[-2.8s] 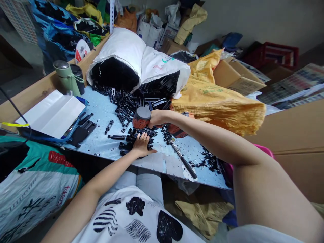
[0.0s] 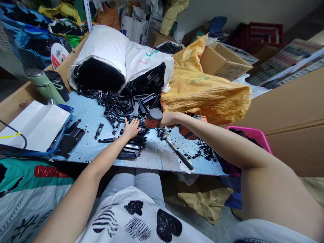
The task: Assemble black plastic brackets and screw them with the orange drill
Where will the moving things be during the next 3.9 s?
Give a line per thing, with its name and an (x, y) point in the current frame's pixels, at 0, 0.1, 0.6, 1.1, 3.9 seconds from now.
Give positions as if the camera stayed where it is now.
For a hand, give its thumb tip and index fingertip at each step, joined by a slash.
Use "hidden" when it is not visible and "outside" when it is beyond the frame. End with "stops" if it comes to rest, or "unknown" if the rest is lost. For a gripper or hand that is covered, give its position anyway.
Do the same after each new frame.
orange cordless drill: (170, 122) (168, 122) (165, 132) (165, 142) (227, 157)
left hand: (140, 127)/(140, 121) (140, 130)/(141, 124) (142, 150)/(137, 139) (134, 158)/(134, 144) (128, 160)/(125, 151)
right hand: (161, 128)/(161, 127) (161, 129)/(161, 128) (157, 139)/(157, 137) (157, 149)/(158, 147) (208, 143)/(215, 142)

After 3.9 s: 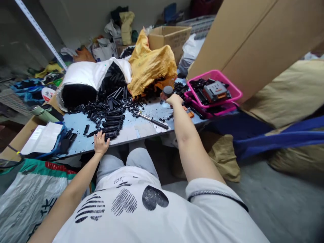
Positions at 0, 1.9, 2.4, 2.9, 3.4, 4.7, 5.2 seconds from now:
bunch of assembled black brackets: (112, 125) (109, 140) (62, 140) outside hidden hidden hidden
yellow woven sack: (151, 66) (151, 66) (151, 66) (151, 66) (151, 66) (152, 62) (149, 60)
left hand: (109, 138)/(105, 133) (99, 141)/(103, 142) (43, 144)/(52, 142) outside (10, 175)/(11, 177) (134, 79)/(135, 77) (145, 73)/(140, 69)
right hand: (165, 101)/(172, 98) (105, 131)/(110, 131) (60, 143)/(66, 143) unknown

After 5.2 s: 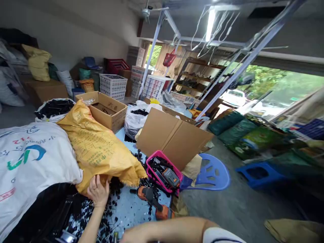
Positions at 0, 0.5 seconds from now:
left hand: (106, 181)/(97, 176) (102, 187)/(102, 177)

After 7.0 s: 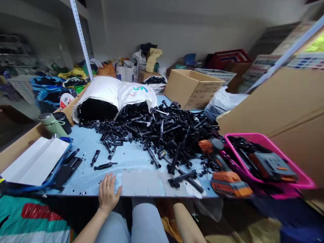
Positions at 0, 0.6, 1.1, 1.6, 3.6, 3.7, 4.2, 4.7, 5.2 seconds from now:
left hand: (119, 187)/(117, 175) (120, 187)/(118, 174) (119, 185)/(113, 174) (118, 184)/(111, 172) (107, 179)/(104, 168) (107, 178)/(103, 169) (96, 175)/(92, 168) (107, 183)/(106, 169) (105, 178)/(101, 168)

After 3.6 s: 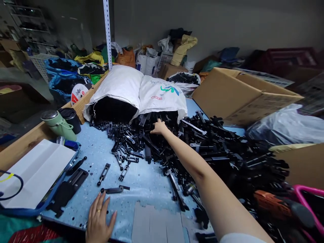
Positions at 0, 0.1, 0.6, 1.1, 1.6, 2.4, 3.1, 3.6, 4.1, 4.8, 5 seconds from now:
flat black pronged bracket plate: hidden hidden hidden hidden hidden (139, 207) outside (189, 198) (167, 237) (166, 237) outside
short black bracket link: hidden hidden hidden hidden hidden hidden hidden hidden (122, 190) (149, 218) (149, 223)
left hand: (112, 211)/(110, 196) (113, 210)/(109, 196) (100, 209)/(95, 195) (112, 221)/(113, 200) (110, 212)/(106, 196) (142, 214)/(138, 207) (175, 199)/(175, 187) (151, 195)/(154, 185) (122, 202)/(122, 195) (155, 233)/(152, 216) (155, 236)/(156, 217)

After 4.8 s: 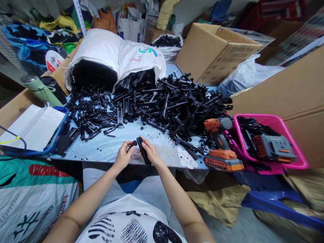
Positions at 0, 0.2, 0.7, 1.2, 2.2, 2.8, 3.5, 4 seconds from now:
flat black pronged bracket plate: (143, 151) (143, 152) (139, 145) (136, 149) (126, 151) (128, 153) (138, 151) (138, 151)
short black bracket link: (132, 144) (131, 146) (134, 143) (135, 147) (135, 155) (138, 155) (129, 158) (129, 158)
long black bracket arm: hidden hidden hidden (167, 101) (150, 157) (151, 155) (156, 157) (156, 157)
left hand: (134, 146)/(133, 142) (133, 146)/(135, 140) (132, 144)/(136, 137) (136, 150)/(143, 149) (141, 160)/(139, 148) (144, 160)/(142, 151) (131, 135)/(132, 133) (122, 147)/(125, 151)
right hand: (142, 143)/(139, 136) (139, 145)/(136, 135) (137, 148)/(134, 136) (166, 103)/(172, 98) (145, 159)/(148, 156) (148, 158)/(151, 155) (157, 123)/(155, 123) (158, 129)/(157, 124)

